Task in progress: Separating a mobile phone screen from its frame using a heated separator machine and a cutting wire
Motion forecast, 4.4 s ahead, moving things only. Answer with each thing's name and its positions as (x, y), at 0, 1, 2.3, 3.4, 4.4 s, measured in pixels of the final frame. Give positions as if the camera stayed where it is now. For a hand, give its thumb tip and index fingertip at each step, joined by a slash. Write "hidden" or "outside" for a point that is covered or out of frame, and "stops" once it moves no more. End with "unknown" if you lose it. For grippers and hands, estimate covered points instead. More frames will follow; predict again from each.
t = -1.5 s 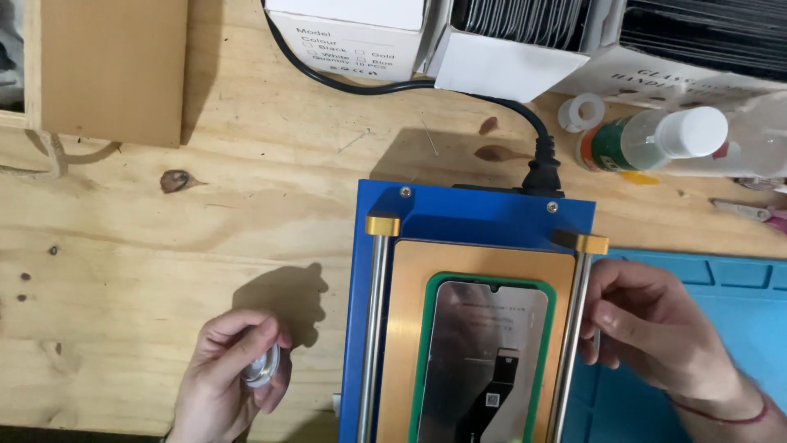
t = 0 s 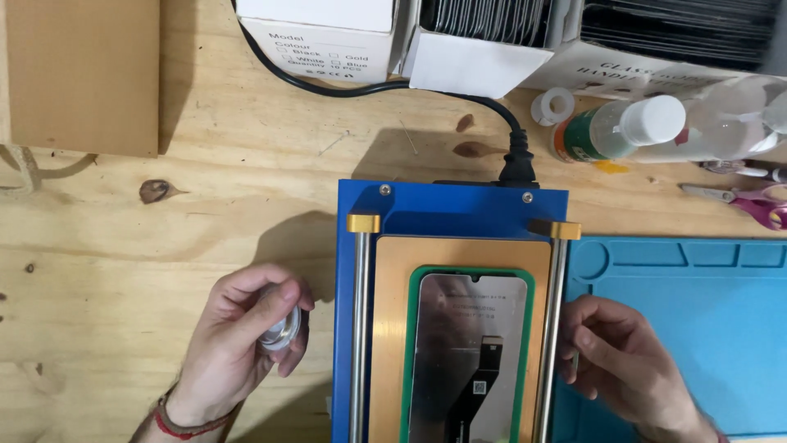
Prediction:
small spool of cutting wire: (280, 322) (293, 313) (297, 340) (283, 376) (262, 404)
small metal rod wire handle: (574, 365) (574, 385) hidden (599, 331) (576, 321)
left hand: (292, 291)/(299, 302) (298, 302)/(309, 288) (312, 308)/(319, 319) (295, 341)/(299, 348) (273, 363)/(288, 386)
right hand: (580, 328)/(568, 335) (576, 349)/(570, 360) (603, 339)/(599, 342) (595, 299)/(586, 290) (581, 300)/(575, 296)

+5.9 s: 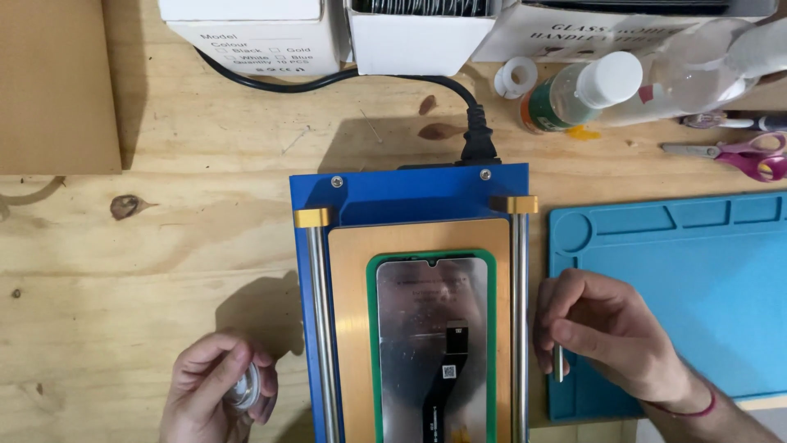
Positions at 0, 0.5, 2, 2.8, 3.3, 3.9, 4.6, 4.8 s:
small spool of cutting wire: (243, 384) (249, 380) (253, 363) (262, 371) (268, 385) (263, 407) (255, 419) (250, 424)
small metal rod wire handle: (558, 359) (563, 376) (572, 405) (586, 391) (597, 362) (585, 343) (576, 331) (570, 330)
left hand: (243, 350)/(259, 363) (250, 343)/(266, 360) (255, 335)/(267, 342) (263, 330)/(274, 347) (276, 350)/(284, 364) (273, 368)/(281, 385) (266, 379)/(275, 400) (262, 384)/(273, 403)
right hand: (558, 324)/(553, 333) (562, 342)/(559, 351) (570, 368)/(569, 372) (585, 352)/(585, 360) (596, 326)/(597, 332) (588, 308)/(586, 314) (578, 298)/(575, 302) (571, 298)/(572, 300)

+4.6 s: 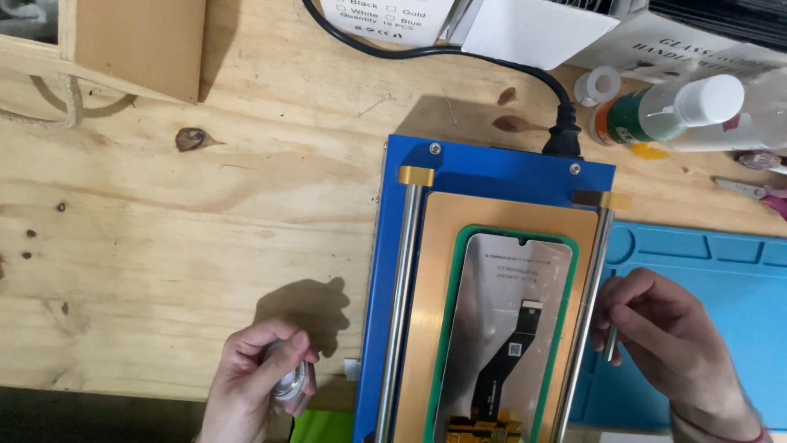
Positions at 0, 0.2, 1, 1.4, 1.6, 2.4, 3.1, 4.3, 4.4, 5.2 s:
small spool of cutting wire: (288, 375) (281, 380) (255, 392) (249, 383) (250, 372) (261, 357) (279, 344) (306, 339) stops
small metal rod wire handle: (610, 340) (606, 337) (597, 334) (597, 347) (598, 358) (597, 389) (588, 397) (582, 415) (583, 418) (591, 417)
left hand: (304, 338)/(308, 360) (296, 342)/(304, 363) (270, 353)/(282, 371) (254, 349)/(272, 361) (250, 340)/(269, 349) (260, 319)/(278, 334) (281, 305)/(292, 322) (309, 308)/(320, 320) stops
right hand: (617, 308)/(612, 312) (612, 307)/(612, 309) (600, 303)/(597, 307) (600, 315)/(595, 318) (600, 326)/(592, 328) (599, 356)/(593, 361) (592, 366)/(589, 369) (587, 383)/(583, 385) (588, 385)/(583, 388) (595, 383)/(590, 386)

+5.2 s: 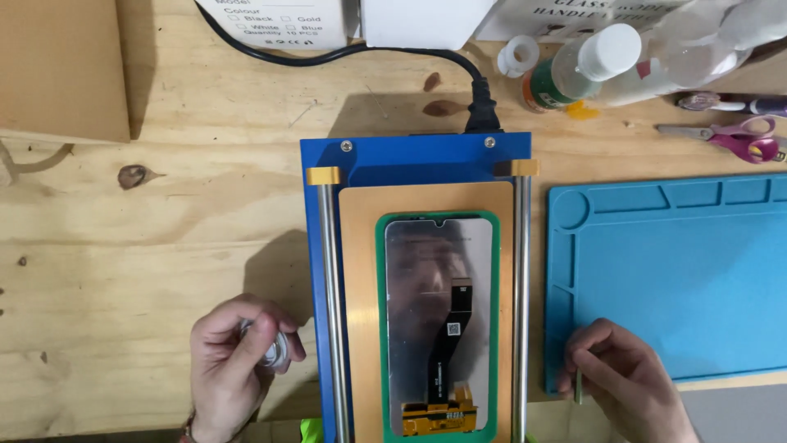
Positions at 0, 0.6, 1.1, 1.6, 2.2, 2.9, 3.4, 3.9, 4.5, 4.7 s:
small spool of cutting wire: (269, 346) (274, 366) (267, 378) (261, 389) (250, 400) (241, 411) (245, 412) (225, 412) stops
small metal rod wire handle: (579, 385) (601, 340) (590, 324) (579, 320) (563, 307) hidden hidden hidden hidden hidden
left hand: (268, 320)/(286, 331) (274, 333)/(293, 348) (272, 346)/(285, 358) (264, 354)/(278, 365) (254, 367)/(270, 376) (254, 376)/(270, 388) (265, 385)/(281, 404) (236, 381)/(253, 392) (233, 377)/(251, 386) (229, 379)/(249, 385)
right hand: (580, 351)/(575, 354) (612, 311)/(605, 314) (601, 298)/(593, 296) (587, 291)/(581, 292) (578, 279)/(571, 281) (572, 278)/(571, 271) (567, 291)/(566, 279) (553, 290)/(553, 281) (546, 286)/(544, 280) (545, 286)/(544, 282)

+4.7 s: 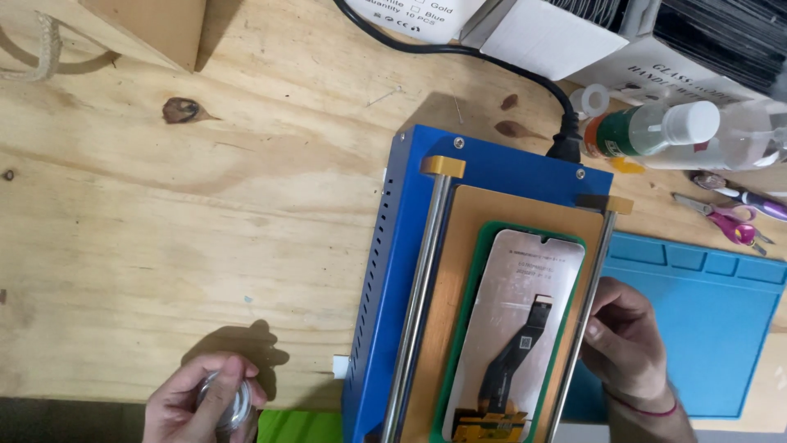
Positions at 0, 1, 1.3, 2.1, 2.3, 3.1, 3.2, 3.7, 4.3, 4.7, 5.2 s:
small spool of cutting wire: (229, 402) (244, 361) (258, 350) (291, 333) (296, 331) (317, 320) (317, 323) (310, 346) (303, 375) (286, 391) (262, 408)
small metal rod wire handle: hidden (563, 364) (560, 371) (557, 392) (555, 393) (563, 404) (565, 401) (584, 386) (586, 367) (578, 356) (571, 346)
left hand: (235, 366)/(254, 375) (246, 328)/(262, 338) (261, 317)/(276, 327) (296, 299)/(309, 313) (303, 296)/(314, 313) (328, 299)/(335, 304) (332, 299)/(337, 304) (331, 322)/(336, 335) (315, 343)/(322, 352) (299, 359)/(312, 372) (274, 373)/(286, 384)
right hand: (589, 324)/(584, 320) (573, 337)/(568, 340) (571, 345)/(565, 347) (563, 361)/(558, 369) (557, 364)/(547, 371) (566, 376)/(556, 379) (569, 374)/(561, 379) (585, 362)/(582, 357) (590, 342)/(584, 341) (581, 331)/(575, 332) (573, 323)/(570, 321)

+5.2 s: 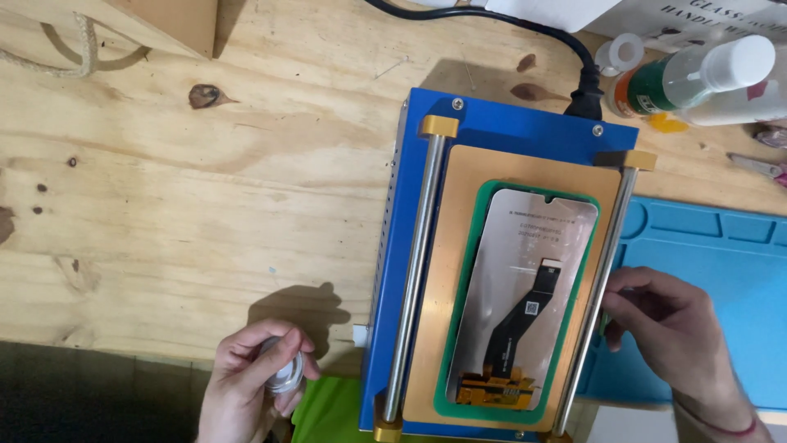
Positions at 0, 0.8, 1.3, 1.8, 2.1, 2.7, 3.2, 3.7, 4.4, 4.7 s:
small spool of cutting wire: (283, 367) (252, 377) (240, 378) (238, 368) (246, 357) (255, 331) (286, 315) (291, 303) (302, 289) (300, 298)
small metal rod wire handle: (603, 322) (597, 325) (594, 333) (584, 340) (585, 349) (573, 369) (575, 380) (572, 395) (576, 399) (591, 399)
left hand: (294, 336)/(305, 347) (259, 345)/(274, 353) (243, 347)/(260, 352) (237, 337)/(256, 341) (245, 326)/(260, 335) (244, 308)/(266, 308) (283, 298)/(278, 284) (298, 291)/(306, 280) (317, 277)/(316, 269) (327, 291)/(328, 289)
right hand: (605, 298)/(601, 296) (600, 304)/(589, 297) (605, 311)/(594, 309) (592, 317)/(574, 315) (592, 326)/(573, 327) (580, 340)/(567, 342) (582, 352)/(566, 353) (578, 368)/(565, 370) (585, 372)/(574, 374) (602, 372)/(592, 372)

